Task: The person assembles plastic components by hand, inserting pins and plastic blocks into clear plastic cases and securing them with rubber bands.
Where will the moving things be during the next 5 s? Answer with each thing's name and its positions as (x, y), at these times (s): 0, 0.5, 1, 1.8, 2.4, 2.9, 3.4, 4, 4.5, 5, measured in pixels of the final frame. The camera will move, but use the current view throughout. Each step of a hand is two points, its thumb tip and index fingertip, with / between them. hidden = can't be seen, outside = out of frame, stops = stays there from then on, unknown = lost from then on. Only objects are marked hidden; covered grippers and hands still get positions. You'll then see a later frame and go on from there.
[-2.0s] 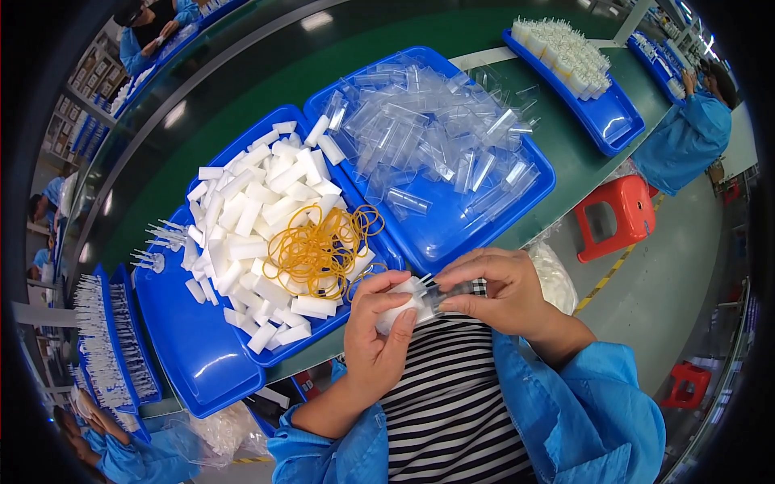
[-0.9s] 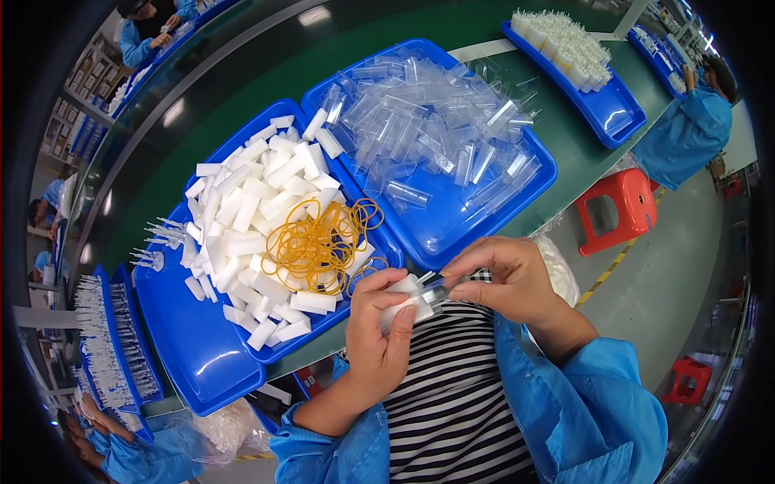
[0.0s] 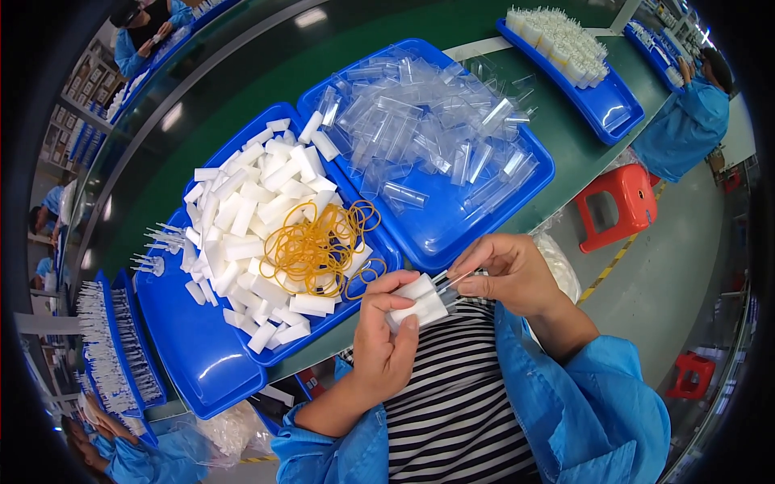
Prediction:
white foam block and pin assembly: (417, 304) (414, 304) (410, 312) (418, 298) (412, 315) (397, 310) (399, 303) stops
clear plastic cover: (455, 287) (452, 285) (437, 306) (425, 303) (415, 315) hidden hidden hidden hidden hidden
clear plastic cover: (403, 195) (403, 195) (403, 195) (403, 195) (403, 195) (427, 216) (455, 242) (435, 276) (425, 284) (430, 284)
left hand: (410, 314)/(407, 303) (411, 316)/(404, 304) (413, 331)/(391, 296) (422, 322)/(404, 277) (426, 324)/(418, 295) (404, 314)/(397, 292) (417, 308)/(409, 286) (415, 304)/(404, 285) (412, 304)/(401, 287) (411, 305)/(404, 292)
right hand: (460, 289)/(457, 273) (458, 290)/(459, 275) (456, 311)/(462, 293) (441, 327)/(448, 314) (440, 326)/(443, 319) (413, 204)/(403, 181) (445, 247)/(430, 208) (444, 281)/(434, 252) (439, 290)/(439, 265) (442, 294)/(441, 271)

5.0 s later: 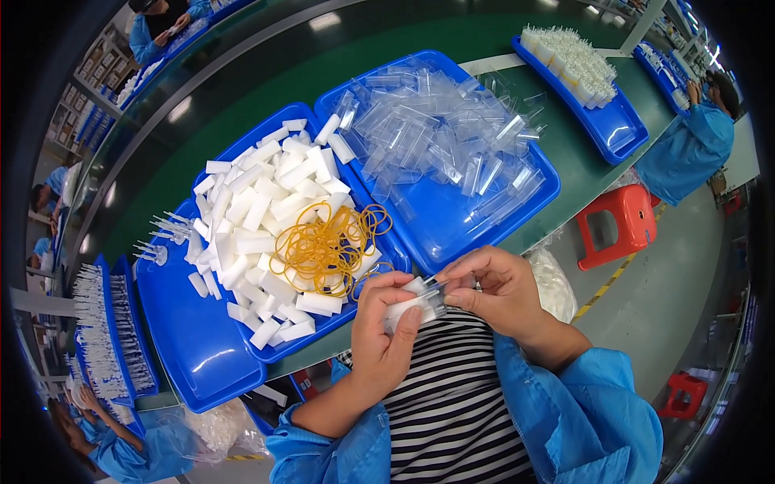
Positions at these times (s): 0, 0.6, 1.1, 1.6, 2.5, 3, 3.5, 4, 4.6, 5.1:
white foam block and pin assembly: (409, 307) (410, 309) (410, 313) (410, 315) (421, 312) (418, 316) (423, 314) (427, 315) (430, 314) (416, 315)
clear plastic cover: (438, 289) (441, 296) (449, 297) (452, 299) (455, 300) (431, 319) (429, 322) hidden hidden hidden
left hand: (418, 309)/(412, 296) (414, 309)/(409, 304) (416, 313)/(411, 307) (413, 313)/(408, 306) (410, 314)/(409, 305) (391, 411)/(366, 281) (384, 366)/(359, 266) (431, 322)/(434, 292) (425, 308)/(433, 291) (427, 318)/(424, 296)
right hand: (449, 300)/(450, 277) (456, 303)/(448, 283) (455, 303)/(448, 282) (452, 305)/(453, 287) (453, 307)/(457, 290) (451, 323)/(459, 307) (445, 330)/(456, 313) (452, 331)/(455, 319) (449, 313)/(450, 301) (442, 317)/(440, 307)

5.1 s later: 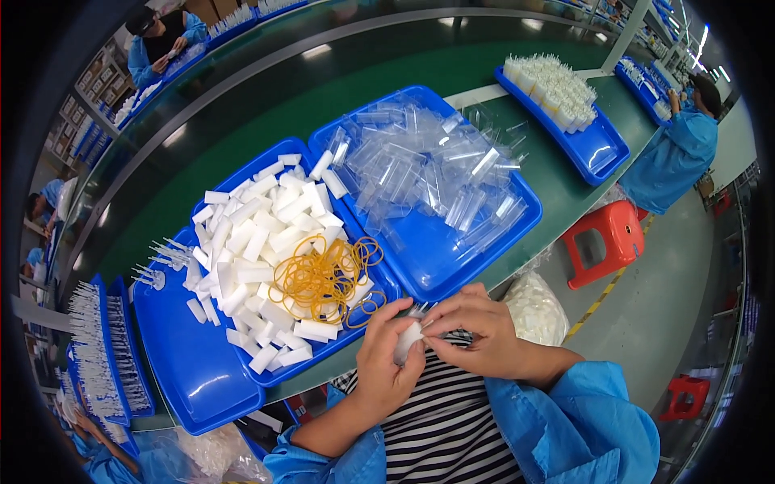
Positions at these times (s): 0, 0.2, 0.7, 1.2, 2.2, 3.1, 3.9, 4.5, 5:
white foam block and pin assembly: (408, 339) (401, 333) (392, 337) (399, 332) (401, 328) (405, 329) (403, 327) (411, 331) (403, 354)
clear plastic cover: hidden hidden hidden (450, 292) (436, 314) (444, 315) (432, 326) (433, 334) (410, 355)
left hand: (419, 342)/(415, 321) (408, 337)/(405, 317) (399, 340)/(397, 321) (407, 337)/(404, 315) (412, 338)/(404, 319) (415, 338)/(408, 322) (410, 335)/(407, 324) (425, 344)/(411, 326) (342, 355)/(363, 312)
right hand: (433, 340)/(431, 330) (439, 277)/(432, 263) (413, 202)/(406, 192) (445, 312)/(438, 296) (435, 327)/(432, 294) (441, 328)/(432, 292) (443, 322)/(435, 300) (442, 334)/(437, 314) (436, 351)/(435, 333)

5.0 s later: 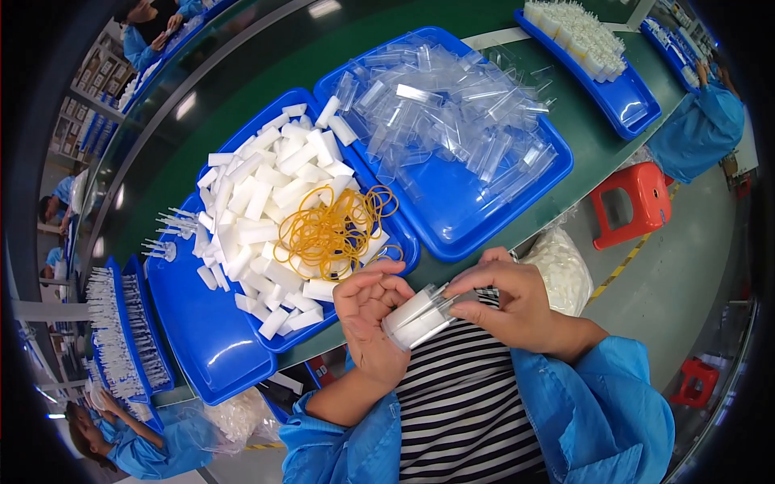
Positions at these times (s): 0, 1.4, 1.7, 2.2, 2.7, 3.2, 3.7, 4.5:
white foam block and pin assembly: (418, 318) (435, 309) (412, 324) (367, 319) (343, 329) (426, 338) (397, 314) (464, 288)
yellow rubber band: hidden hidden hidden hidden (365, 284) (438, 281) (433, 330) (470, 286)
left hand: (348, 321)/(374, 271) (409, 289)/(436, 258) (440, 336)/(446, 286) (405, 341)/(390, 306) (394, 330)/(366, 306) (448, 357)/(434, 287) (441, 318)/(339, 243) (455, 314)/(447, 261)
right hand: (454, 314)/(453, 294) (438, 343)/(427, 268) (421, 356)/(389, 312) (337, 217)/(325, 204) (386, 275)/(389, 268) (541, 248)/(454, 267) (531, 329)/(490, 312) (478, 287)/(466, 258)

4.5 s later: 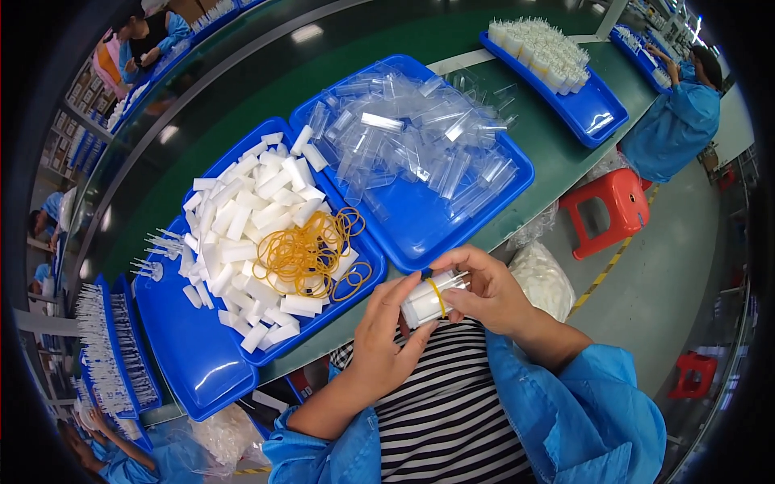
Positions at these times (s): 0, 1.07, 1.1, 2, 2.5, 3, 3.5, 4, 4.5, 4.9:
white foam block and pin assembly: (431, 299) (423, 304) (424, 304) (429, 310) (436, 309) (584, 111) (584, 91) hidden hidden hidden
yellow rubber band: (437, 296) (425, 304) (425, 304) (413, 308) (419, 306) (586, 110) hidden hidden hidden hidden
white plastic pin holder: (151, 270) (151, 270) (151, 270) (151, 270) (151, 270) (151, 270) (151, 270) (140, 270) (156, 329) (186, 378)
left hand: (426, 325)/(413, 274) (413, 320)/(398, 270) (413, 321)/(399, 271) (426, 331)/(405, 265) (430, 326)/(398, 256) (423, 353)/(438, 297) (231, 351)/(230, 336) (162, 274)/(151, 264) (165, 330)/(156, 326) (202, 377)/(191, 371)
right hand: (445, 297)/(432, 271) (435, 320)/(439, 279) (436, 320)/(439, 274) (424, 357)/(427, 294) (430, 345)/(433, 296) (575, 114)/(591, 104) (578, 91)/(590, 84) (486, 173)/(481, 143) (229, 292)/(214, 291) (210, 296)/(212, 295)

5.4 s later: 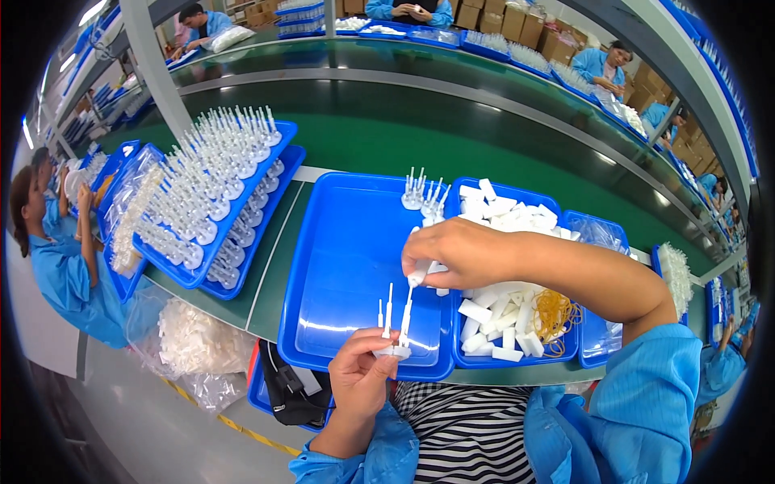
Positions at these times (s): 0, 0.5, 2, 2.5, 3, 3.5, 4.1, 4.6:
white plastic pin holder: (392, 342) (413, 347) (443, 340) (436, 355) (390, 343) (417, 345) (445, 354) (462, 366)
white foam block: (417, 275) (446, 305) (460, 330) (452, 344) (398, 325) (431, 331) (459, 346) (474, 365)
white foam block: hidden (426, 239) (426, 239) (426, 239) (427, 257) (429, 278) (474, 301) (496, 323)
left hand: (392, 356)/(381, 341) (403, 359)/(395, 338) (429, 350)/(428, 331) (425, 368)/(421, 351) (389, 357)/(373, 338) (415, 359)/(416, 344) (440, 370)/(446, 355) (453, 387)/(464, 377)
right hand: (428, 281)/(412, 271) (463, 307)/(444, 301) (475, 338)/(459, 317) (471, 332)/(457, 319) (426, 255)/(420, 252) (445, 282)/(432, 267) (478, 306)/(475, 293) (503, 322)/(494, 310)

